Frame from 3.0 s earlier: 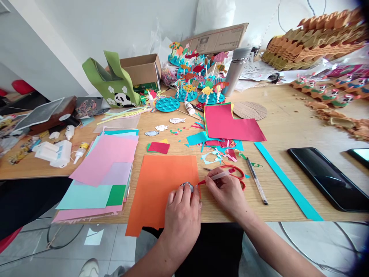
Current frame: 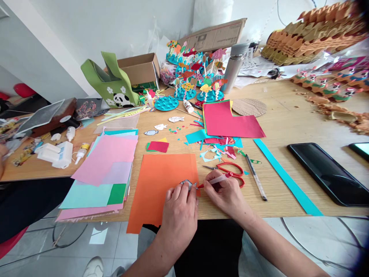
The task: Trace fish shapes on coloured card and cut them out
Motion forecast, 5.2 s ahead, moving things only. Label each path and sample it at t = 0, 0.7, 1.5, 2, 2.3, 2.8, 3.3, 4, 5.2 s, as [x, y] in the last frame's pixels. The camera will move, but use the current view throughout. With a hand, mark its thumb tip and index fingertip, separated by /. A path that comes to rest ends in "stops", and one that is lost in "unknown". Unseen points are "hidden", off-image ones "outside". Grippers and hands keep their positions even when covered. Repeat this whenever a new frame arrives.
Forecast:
red pen: [215, 181] [215, 181] [215, 181] [214, 181] [214, 182] [215, 181] [218, 181] [207, 185] [213, 205]
left hand: [193, 197]/[196, 187] [192, 198]/[196, 187] [193, 200]/[197, 188] [192, 201]/[197, 188] [192, 200]/[197, 187] [193, 200]/[197, 188] [193, 200]/[197, 188] [182, 198]/[192, 185] [172, 195]/[188, 180]
right hand: [205, 181]/[209, 190] [206, 181]/[210, 190] [206, 181]/[211, 191] [207, 181]/[211, 191] [207, 181]/[212, 192] [207, 182]/[211, 192] [208, 178]/[201, 173] [200, 181]/[193, 180] [201, 202]/[198, 200]

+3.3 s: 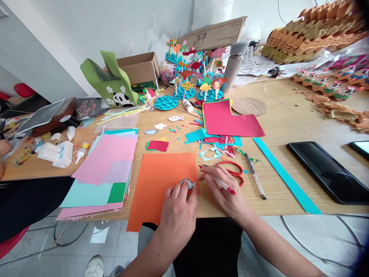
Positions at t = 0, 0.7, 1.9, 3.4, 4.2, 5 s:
red pen: [217, 180] [207, 183] [212, 203] [199, 204] [199, 193] [197, 188]
left hand: [192, 199]/[197, 187] [182, 196]/[192, 184] [171, 194]/[187, 179] [171, 191]/[187, 179] [173, 191]/[188, 182] [174, 191]/[187, 184]
right hand: [207, 177]/[200, 172] [199, 180]/[192, 179] [201, 200]/[197, 199] [193, 201]/[189, 202] [191, 192]/[191, 196] [189, 188]/[191, 193]

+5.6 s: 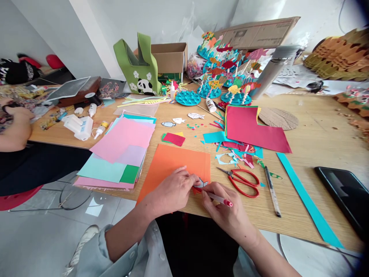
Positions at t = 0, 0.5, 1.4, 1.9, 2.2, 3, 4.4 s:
red pen: [212, 195] [214, 203] [215, 203] [218, 201] [220, 198] [222, 197] [224, 195]
right hand: [204, 192]/[205, 197] [206, 196]/[206, 199] [208, 197]/[207, 201] [210, 196]/[212, 202] [210, 194]/[212, 199] [212, 192]/[213, 198] [212, 191]/[214, 196]

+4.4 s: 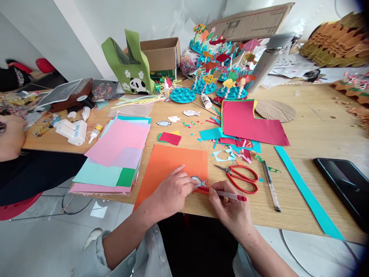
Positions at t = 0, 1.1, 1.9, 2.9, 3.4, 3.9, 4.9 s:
red pen: [222, 193] [223, 192] [225, 193] [227, 189] [228, 191] [227, 191] [231, 192]
left hand: [189, 187]/[199, 189] [189, 187]/[200, 189] [191, 187]/[201, 189] [195, 186]/[202, 188] [193, 186]/[201, 188] [193, 187]/[201, 189] [197, 187]/[205, 186]
right hand: [210, 190]/[212, 195] [212, 188]/[213, 194] [213, 190]/[215, 195] [214, 185]/[216, 192] [216, 187]/[218, 193] [215, 187]/[217, 194] [219, 187]/[221, 195]

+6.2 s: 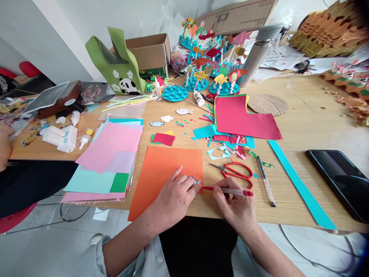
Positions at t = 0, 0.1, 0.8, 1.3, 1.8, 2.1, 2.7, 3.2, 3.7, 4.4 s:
red pen: [227, 190] [227, 190] [227, 190] [220, 187] [214, 184] [214, 184] [210, 181] [207, 182] [208, 179] [218, 191]
left hand: [190, 189]/[200, 186] [191, 189]/[201, 186] [192, 189]/[201, 187] [191, 194]/[201, 188] [194, 197]/[201, 189] [196, 200]/[199, 187] [200, 202]/[198, 187] [198, 202]/[198, 192] [185, 191]/[191, 182] unknown
right hand: [216, 187]/[218, 195] [216, 187]/[218, 195] [216, 187]/[219, 195] [211, 184]/[203, 173] [208, 182]/[201, 177] [207, 183]/[201, 180] [203, 183]/[198, 179] [201, 182]/[196, 180] [205, 181]/[196, 178] [210, 189]/[200, 179]

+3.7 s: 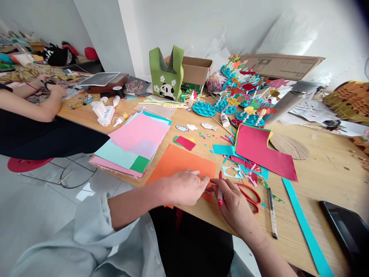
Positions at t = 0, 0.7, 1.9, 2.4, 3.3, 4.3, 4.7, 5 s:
red pen: [220, 188] [230, 199] [208, 204] [207, 203] [205, 206] [221, 216] [232, 205] [222, 197]
right hand: [217, 189]/[209, 184] [222, 196]/[215, 184] [200, 197]/[201, 200] [199, 197]/[199, 199] [199, 200]/[197, 202] [209, 202]/[211, 208] [219, 197]/[221, 195] [215, 192]/[210, 188]

